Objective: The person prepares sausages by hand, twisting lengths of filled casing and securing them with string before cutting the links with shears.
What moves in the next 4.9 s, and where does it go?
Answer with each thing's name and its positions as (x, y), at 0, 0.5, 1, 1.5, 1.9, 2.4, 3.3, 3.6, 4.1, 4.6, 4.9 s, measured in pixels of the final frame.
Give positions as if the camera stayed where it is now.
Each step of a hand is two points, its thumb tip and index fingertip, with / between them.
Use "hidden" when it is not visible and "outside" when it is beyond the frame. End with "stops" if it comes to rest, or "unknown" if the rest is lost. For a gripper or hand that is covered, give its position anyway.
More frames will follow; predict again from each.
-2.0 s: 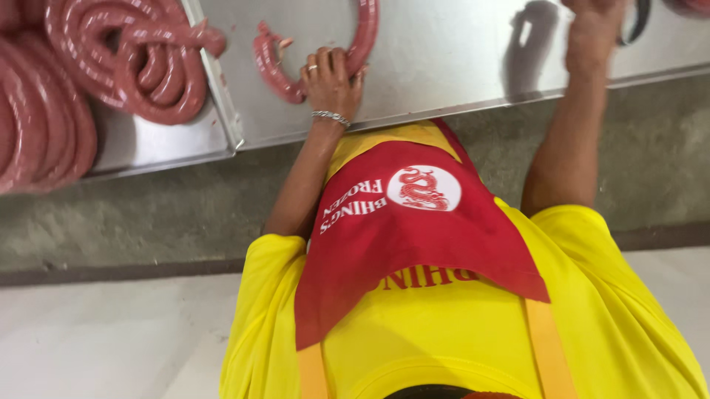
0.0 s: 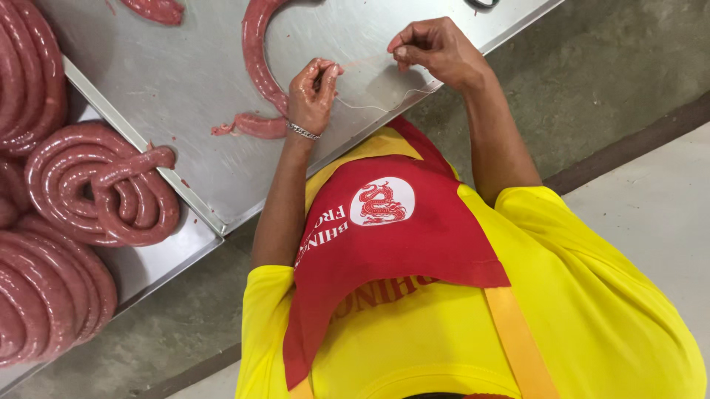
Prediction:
long curved sausage: (254, 47) (254, 47) (266, 88) (268, 98) (265, 95) (277, 52) (272, 2) outside outside (271, 20) outside
thin white string: (366, 61) (427, 40) (433, 54) (439, 67) stops
left hand: (337, 68)/(339, 72) (389, 56)/(390, 55) (303, 126)/(264, 111) (269, 111)/(276, 121) (260, 107)/(279, 121) (304, 85)/(257, 81) outside (275, 58)/(222, 55) (285, 77)/(286, 83) (269, 59)/(297, 69) (269, 59)/(295, 75)
right hand: (397, 55)/(392, 53) (468, 8)/(463, 15) outside outside (413, 3)/outside (366, 16)/outside (353, 13)/outside (351, 3)/outside outside (297, 4)/outside (336, 85)/(323, 63)

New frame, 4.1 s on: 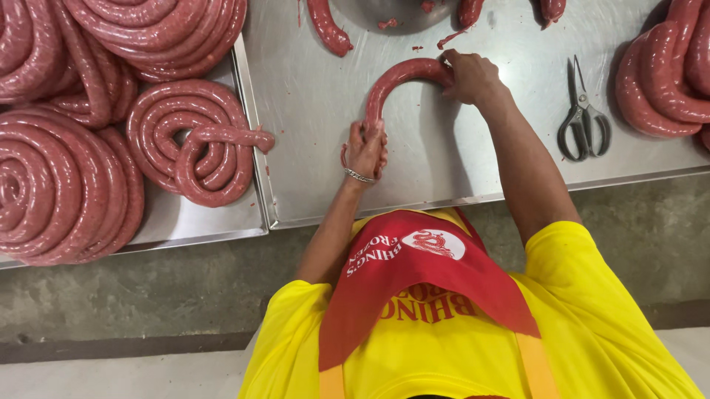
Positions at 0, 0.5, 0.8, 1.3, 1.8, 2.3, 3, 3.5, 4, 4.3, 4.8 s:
long curved sausage: (396, 74) (386, 87) (410, 65) (412, 64) (394, 74) (376, 152) (372, 158) (375, 161) (359, 125) (359, 126) (392, 70)
thin white string: (494, 182) (494, 182) (494, 182) (494, 182) (494, 182) (494, 182) (494, 182) (475, 170) (459, 178) (492, 207) (529, 215)
left hand: (379, 129)/(374, 134) (370, 111)/(383, 128) (369, 111)/(379, 131) (369, 102)/(382, 113) (369, 109)/(383, 123) (365, 115)/(369, 129) (363, 121)/(356, 137) (364, 122)/(364, 140) (356, 128)/(361, 147) (357, 129)/(362, 143) (359, 131)/(362, 139)
right hand: (447, 96)/(446, 59) (408, 87)/(397, 64) (417, 155)/(419, 136) (390, 166)/(384, 154) (374, 160)/(376, 152) (373, 162)/(379, 158) (381, 157)/(388, 156) (413, 129)/(414, 141) (534, 172)/(526, 183) (554, 211)/(551, 223) (553, 214)/(553, 221)

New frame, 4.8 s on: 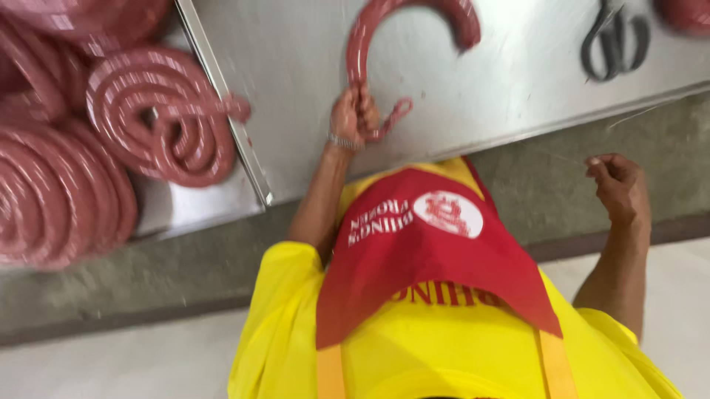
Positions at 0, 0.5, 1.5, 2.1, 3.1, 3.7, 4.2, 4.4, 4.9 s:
long curved sausage: (386, 6) (381, 12) outside (380, 30) (403, 14) outside stops
thin white string: (560, 157) (658, 54) (572, 170) hidden (587, 180) (517, 160) (407, 129) stops
left hand: (357, 87)/(362, 97) (363, 88)/(366, 97) (369, 89)/(363, 102) (368, 98)/(375, 107) (356, 94)/(361, 103) (359, 82)/(373, 85) (362, 80)/(379, 83) (363, 77)/(379, 83) (371, 77)/(386, 81)
right hand: (589, 155)/(589, 162) (403, 5)/outside (578, 175)/(585, 182) unknown

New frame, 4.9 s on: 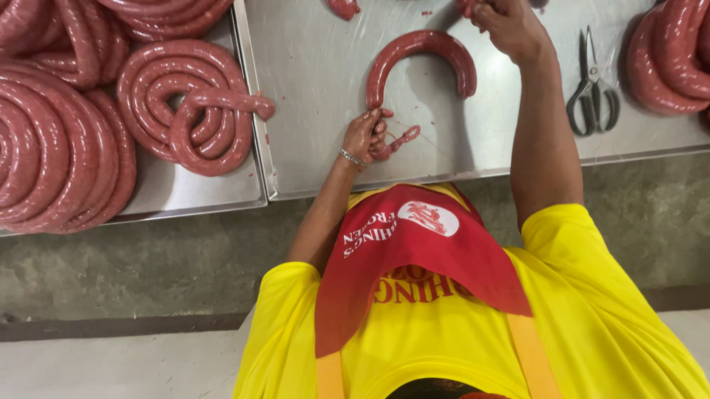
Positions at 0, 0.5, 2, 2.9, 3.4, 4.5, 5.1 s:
long curved sausage: (417, 42) (375, 103) (403, 63) (416, 65) (419, 68) (452, 112) (456, 110)
shorter curved sausage: (466, 7) hidden (362, 71) (368, 66) (354, 88) (352, 106) (349, 100)
thin white string: (405, 150) hidden hidden (445, 138) (493, 124) (522, 145) (497, 218)
left hand: (376, 110)/(388, 115) (357, 100)/(383, 112) (371, 111)/(378, 114) (376, 116)/(381, 122) (366, 123)/(371, 126) (362, 110)/(370, 115) (362, 111)/(368, 116)

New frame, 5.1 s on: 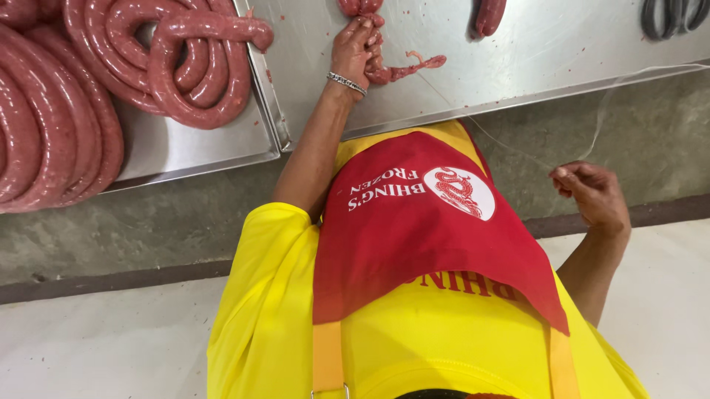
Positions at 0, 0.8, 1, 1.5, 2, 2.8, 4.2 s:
long curved sausage: (490, 13) (480, 17) outside outside outside outside outside
shorter curved sausage: (349, 6) outside outside outside outside outside outside
thin white string: (532, 158) (558, 157) (538, 157) (441, 81) (610, 65) outside (614, 122)
left hand: (367, 22)/(374, 28) (349, 7)/(357, 15) (353, 29)/(366, 32) (368, 38)/(381, 44) (355, 33)/(365, 37) (365, 36)/(375, 42) (355, 33)/(366, 33)
right hand: (563, 170)/(561, 172) (576, 182)/(576, 186) (571, 173)/(573, 180) (473, 19)/outside outside/(700, 11) outside (477, 75)/(501, 48)

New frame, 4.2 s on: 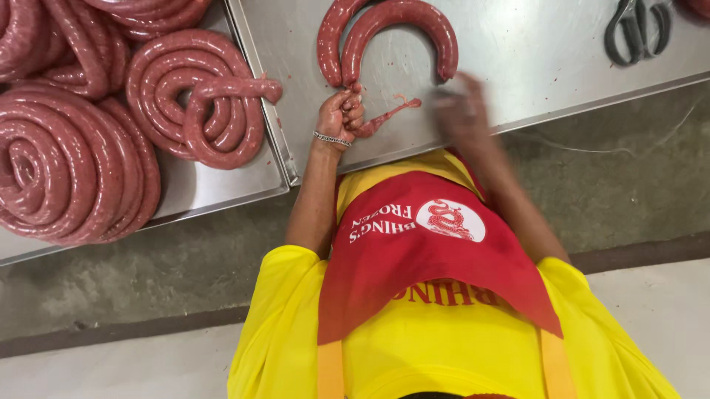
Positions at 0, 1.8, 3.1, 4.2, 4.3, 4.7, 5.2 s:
long curved sausage: (399, 11) (425, 20) (390, 12) (390, 82) (393, 80) (400, 73) (405, 66)
shorter curved sausage: (338, 13) (329, 57) (333, 2) hidden hidden hidden hidden
thin white string: (582, 149) (577, 94) (536, 157) (362, 144) (358, 141) (342, 132) (325, 121)
black-handled shears: (637, 20) (637, 20) (637, 20) (566, 50) (561, 48) (433, 101) (321, 132)
left hand: (346, 91)/(355, 90) (350, 95)/(364, 99) (330, 85)/(337, 87) (279, 112)/(290, 111) (282, 111)/(289, 112) (303, 123)/(308, 120) (310, 125)/(313, 119)
right hand: (455, 117)/(473, 93) (364, 80)/(319, 73) (558, 174)/(565, 185) (591, 79)/(603, 67) (593, 84)/(604, 68) (475, 112)/(473, 87) (376, 134)/(370, 120)

